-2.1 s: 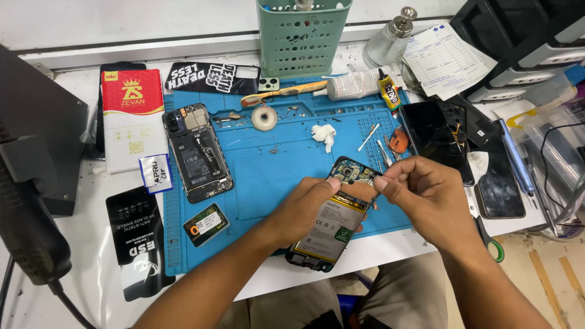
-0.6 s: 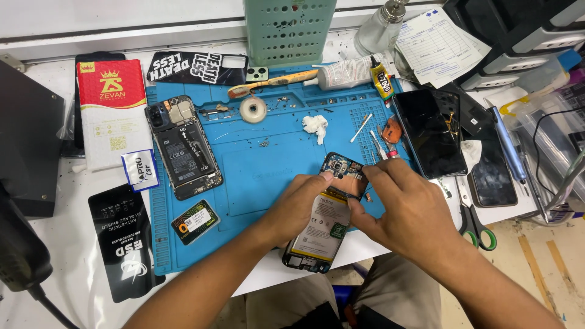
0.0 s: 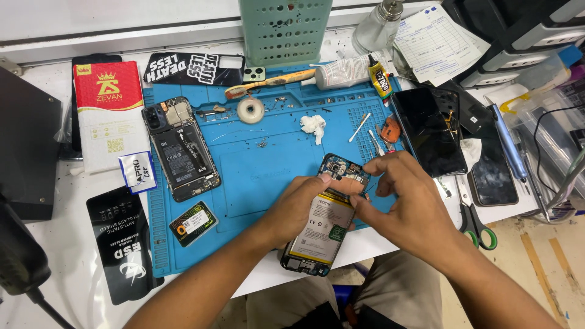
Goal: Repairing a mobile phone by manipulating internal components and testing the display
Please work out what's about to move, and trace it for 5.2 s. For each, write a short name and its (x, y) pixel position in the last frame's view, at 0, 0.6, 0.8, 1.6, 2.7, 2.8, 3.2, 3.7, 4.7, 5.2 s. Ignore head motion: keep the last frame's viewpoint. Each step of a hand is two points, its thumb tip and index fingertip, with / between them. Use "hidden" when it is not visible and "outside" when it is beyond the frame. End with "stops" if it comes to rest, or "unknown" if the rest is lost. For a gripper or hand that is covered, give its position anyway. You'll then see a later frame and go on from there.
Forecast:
opened phone with white, yellow-edged battery: (324, 216) (326, 216) (328, 216) (328, 217) (334, 223) (333, 222) (337, 223) stops
left hand: (327, 173)/(353, 197) (341, 177)/(355, 205) (340, 179)/(356, 209) (345, 189)/(349, 212) (340, 209)/(358, 198) (341, 208)/(359, 198) (343, 206)/(362, 197) (356, 213)/(379, 205) (347, 207)/(368, 207) (352, 213)/(375, 215)
right hand: (359, 199)/(367, 174) (373, 185)/(368, 176) (373, 181)/(371, 173) (374, 182)/(372, 178) (378, 189)/(378, 187) (380, 189)/(379, 187) (385, 191)/(384, 186) (385, 188)/(383, 184) (382, 194)/(384, 189) (382, 196)/(384, 186)

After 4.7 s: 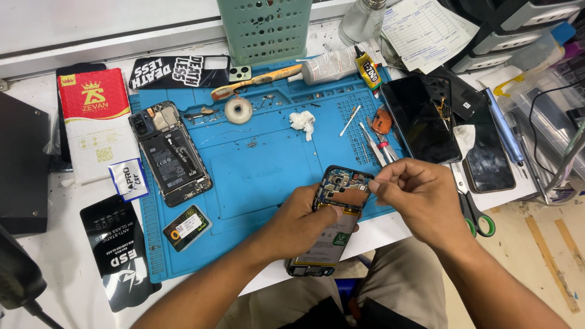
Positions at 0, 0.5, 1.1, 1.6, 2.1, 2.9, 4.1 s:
opened phone with white, yellow-edged battery: (330, 222) (329, 223) (331, 231) (329, 241) (327, 240) stops
left hand: (337, 203)/(359, 202) (341, 209)/(364, 209) (350, 220)/(371, 223) (345, 227)/(361, 233) (340, 220)/(347, 231) (337, 215)/(340, 224) (339, 218)/(347, 223)
right hand: (373, 187)/(375, 182) (373, 189)/(374, 179) (359, 179)/(350, 170) (360, 186)/(352, 185) (358, 185)/(349, 185) (350, 212)/(342, 172) (353, 215)/(357, 176)

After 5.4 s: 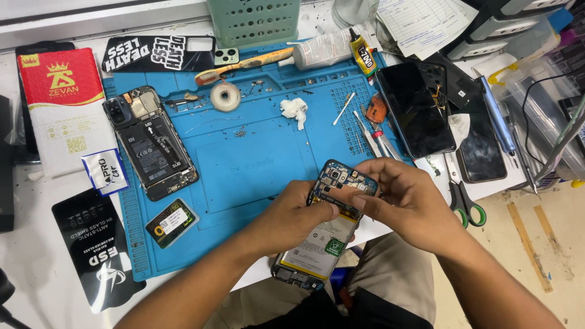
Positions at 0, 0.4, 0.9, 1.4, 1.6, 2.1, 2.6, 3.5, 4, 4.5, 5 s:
opened phone with white, yellow-edged battery: (325, 226) (326, 226) (330, 224) (331, 228) (330, 228) (335, 226) (329, 227) (310, 195) (304, 192) stops
left hand: (334, 208)/(342, 211) (330, 212)/(341, 214) (336, 194)/(347, 198) (334, 199)/(342, 201) (335, 198)/(342, 201) (336, 206)/(348, 196) (339, 203)/(339, 202) (307, 164)/(309, 158) (315, 165)/(319, 148) stops
right hand: (355, 200)/(353, 174) (352, 202)/(348, 189) (359, 197)/(364, 180) (359, 200)/(362, 180) (357, 200)/(358, 179) (361, 196)/(363, 175) (354, 199)/(360, 179) (339, 202)/(331, 176) (317, 213)/(310, 192) stops

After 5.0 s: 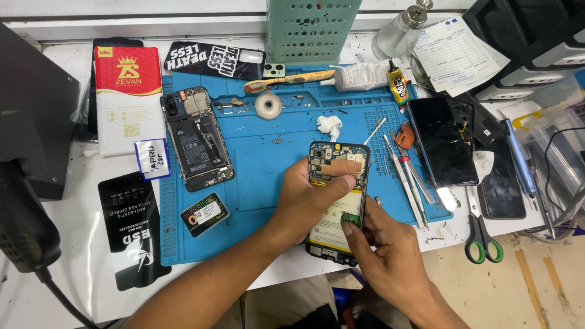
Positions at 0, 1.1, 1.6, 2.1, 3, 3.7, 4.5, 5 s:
opened phone with white, yellow-edged battery: (337, 205) (350, 206) (354, 209) (355, 211) (357, 214) (356, 217) stops
left hand: (352, 179)/(356, 167) (367, 203)/(358, 172) (371, 211)/(364, 178) (373, 215)/(365, 182) (376, 218)/(370, 185) (379, 220)/(373, 185) (378, 219)/(379, 185) (375, 224)/(376, 189)
right hand: (349, 227)/(345, 202) (388, 206)/(366, 199) (396, 196)/(390, 190) (397, 197)/(392, 192) (397, 196)/(395, 209) (397, 199)/(399, 209) (403, 190)/(386, 185) (406, 194)/(393, 196)

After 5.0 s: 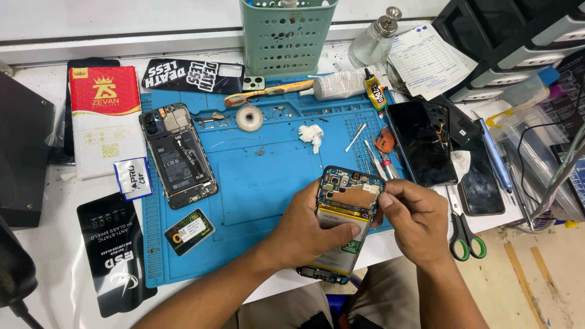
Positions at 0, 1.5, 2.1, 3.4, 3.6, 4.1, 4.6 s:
opened phone with white, yellow-edged battery: (340, 226) (339, 226) (320, 210) (322, 211) (321, 208) (316, 215) (317, 205)
left hand: (357, 229)/(356, 195) (355, 227)/(358, 194) (334, 185)/(338, 174) (333, 188)/(337, 172) (331, 186)/(335, 172) (329, 195)/(328, 184) (327, 180)/(325, 163)
right hand: (386, 198)/(375, 200) (385, 199)/(372, 199) (326, 246)/(326, 226) (321, 247)/(330, 209) (322, 243)/(324, 213) (319, 254)/(323, 221) (329, 227)/(325, 203)

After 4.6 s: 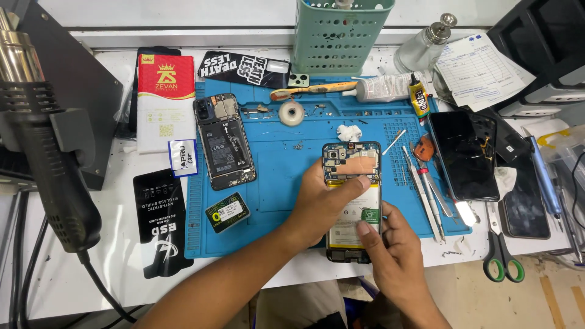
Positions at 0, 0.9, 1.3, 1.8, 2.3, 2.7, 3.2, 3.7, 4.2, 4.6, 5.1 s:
opened phone with white, yellow-edged battery: (352, 203) (364, 211) (364, 212) (363, 212) (362, 213) (363, 231) (351, 251) (354, 254) (350, 256) (352, 258) (346, 262)
left hand: (367, 179)/(365, 163) (337, 167)/(352, 171) (341, 166)/(350, 174) (340, 167)/(351, 173) (339, 169)/(345, 177) (327, 157)/(354, 145) (322, 186)/(329, 154) (329, 181)/(334, 163) (317, 177)/(332, 169) (327, 178)/(340, 181) (317, 211)/(351, 200)
right hand: (363, 225)/(359, 202) (374, 238)/(380, 208) (375, 238)/(379, 207) (374, 238)/(378, 208) (372, 238)/(376, 210) (380, 240)/(368, 222) (364, 258)/(340, 240) (364, 260)/(341, 241) (364, 251)/(337, 235) (361, 249)/(335, 241) (358, 265)/(332, 244)

